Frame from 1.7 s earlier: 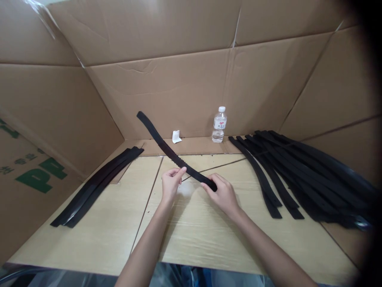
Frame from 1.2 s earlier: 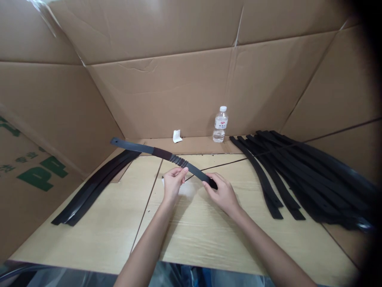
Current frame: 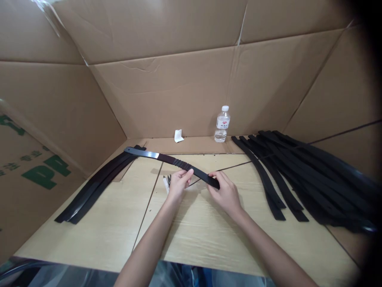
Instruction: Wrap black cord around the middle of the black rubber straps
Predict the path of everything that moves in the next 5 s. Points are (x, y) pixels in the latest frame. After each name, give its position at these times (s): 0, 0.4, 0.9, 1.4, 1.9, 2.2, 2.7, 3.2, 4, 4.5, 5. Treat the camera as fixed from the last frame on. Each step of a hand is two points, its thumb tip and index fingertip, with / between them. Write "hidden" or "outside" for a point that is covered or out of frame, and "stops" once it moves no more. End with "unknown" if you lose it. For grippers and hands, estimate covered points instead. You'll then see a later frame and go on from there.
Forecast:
curved black rubber strap: (174, 161) (176, 158) (176, 157) (172, 157) (169, 159) (169, 159) (168, 160) (169, 155) (172, 155) (173, 161) (172, 160)
left hand: (193, 169)/(189, 179) (193, 170)/(189, 177) (194, 170)/(196, 165) (182, 165)/(186, 163) (172, 162)/(179, 161) (172, 165)/(182, 162) (172, 169)/(185, 162) (176, 167)/(188, 166) (181, 165)/(185, 172) (185, 165)/(186, 171) (183, 165)/(180, 174)
right hand: (210, 184)/(208, 178) (208, 185)/(208, 181) (206, 183)/(208, 177) (202, 185)/(204, 183) (201, 187)/(204, 186) (201, 188)/(204, 185) (204, 189)/(205, 186) (204, 191)/(203, 187) (201, 188)/(199, 189) (208, 181)/(203, 178) (206, 181)/(203, 178)

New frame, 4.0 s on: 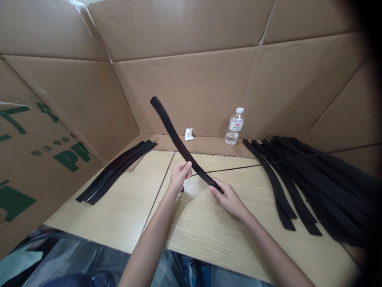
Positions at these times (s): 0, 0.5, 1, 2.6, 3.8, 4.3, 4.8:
curved black rubber strap: (183, 151) (184, 156) stops
right hand: (209, 186)/(206, 187) (216, 179)/(211, 177) (215, 179)/(211, 176) (219, 182)/(216, 179) unknown

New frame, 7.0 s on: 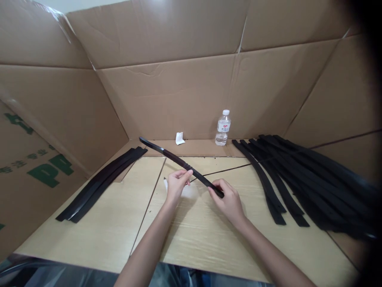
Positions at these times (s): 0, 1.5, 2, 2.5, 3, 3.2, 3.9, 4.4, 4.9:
curved black rubber strap: (182, 163) (177, 163) (184, 164) (183, 164) (174, 165) (177, 164) (183, 168) (187, 160) (176, 162)
left hand: (193, 171)/(191, 179) (192, 170)/(190, 179) (194, 171)/(198, 168) (197, 171)/(195, 166) (195, 177)/(195, 166) (200, 177)/(204, 173) (201, 174)/(203, 179) (194, 171)/(188, 185) (199, 176)/(200, 175)

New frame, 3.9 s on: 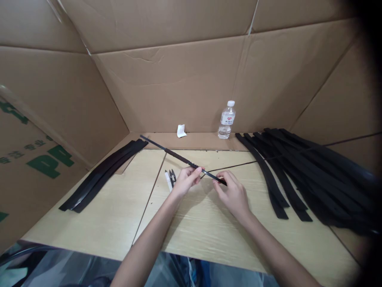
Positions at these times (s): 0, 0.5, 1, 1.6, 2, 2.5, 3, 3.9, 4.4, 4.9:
curved black rubber strap: (184, 160) (189, 152) (177, 154) (168, 152) (165, 150) (172, 153) (179, 156) (180, 153) (182, 158) (186, 158)
thin black cord: (233, 166) (230, 164) (232, 168) (229, 168) (229, 169) (229, 163) (228, 159) (228, 162) stops
left hand: (202, 167)/(205, 172) (196, 163)/(189, 177) (201, 169)/(201, 167) (184, 161)/(188, 159) (182, 162)/(185, 158) (182, 160)/(187, 157) (189, 160)/(189, 164) (190, 160)/(188, 172) (193, 162)/(195, 165) (195, 163)/(196, 168)
right hand: (215, 180)/(216, 178) (211, 184)/(214, 182) (209, 186)/(208, 181) (204, 188)/(204, 185) (202, 190)/(203, 189) (206, 189)/(204, 193) (210, 182)/(207, 175) (212, 181)/(212, 176) (215, 182)/(215, 182) (217, 179)/(216, 172)

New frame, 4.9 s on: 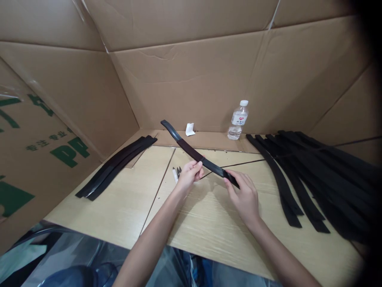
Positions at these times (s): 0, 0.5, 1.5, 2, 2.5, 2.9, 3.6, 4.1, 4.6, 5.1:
curved black rubber strap: (196, 155) (190, 158) (192, 151) (192, 150) (195, 156) (194, 151) (193, 148) (194, 153) (197, 153) (191, 149)
left hand: (205, 162)/(205, 167) (207, 162)/(205, 172) (205, 162)/(199, 170) (202, 161)/(195, 171) (200, 159)/(194, 171) (200, 159)/(197, 169) (200, 159)/(193, 172) (203, 161)/(204, 167) (204, 162)/(199, 169) (207, 163)/(209, 166)
right hand: (226, 179)/(225, 172) (225, 182)/(224, 173) (221, 181)/(219, 181) (222, 181)/(222, 179) (223, 181)/(222, 172) (222, 183)/(222, 176) (218, 185)/(219, 182) (225, 181)/(224, 174) (221, 183)/(223, 181) (222, 182)/(218, 179)

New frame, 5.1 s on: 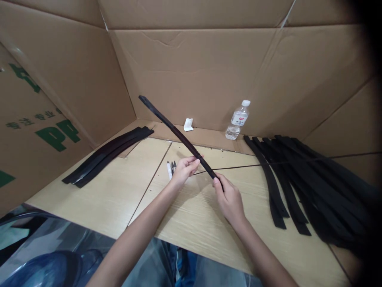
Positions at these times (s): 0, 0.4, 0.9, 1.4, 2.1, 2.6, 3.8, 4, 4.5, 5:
curved black rubber strap: (187, 144) (193, 145) (191, 150) (195, 150) (187, 148) (191, 146) (195, 152) (190, 148) (178, 145) (171, 141)
left hand: (202, 160)/(204, 162) (203, 161)/(201, 166) (209, 167)/(208, 165) (203, 162)/(200, 169) (201, 159)/(196, 169) (201, 159)/(193, 170) (207, 164)/(200, 174) (208, 164)/(206, 170) (205, 164)/(206, 161) (194, 157)/(196, 153)
right hand: (215, 180)/(212, 176) (213, 182)/(216, 181) (216, 184)/(212, 175) (213, 181)/(213, 178) (214, 181)/(214, 172) (211, 182)/(211, 178) (220, 180)/(221, 177) (224, 182)/(219, 176) (214, 180)/(217, 174) (212, 180)/(213, 174)

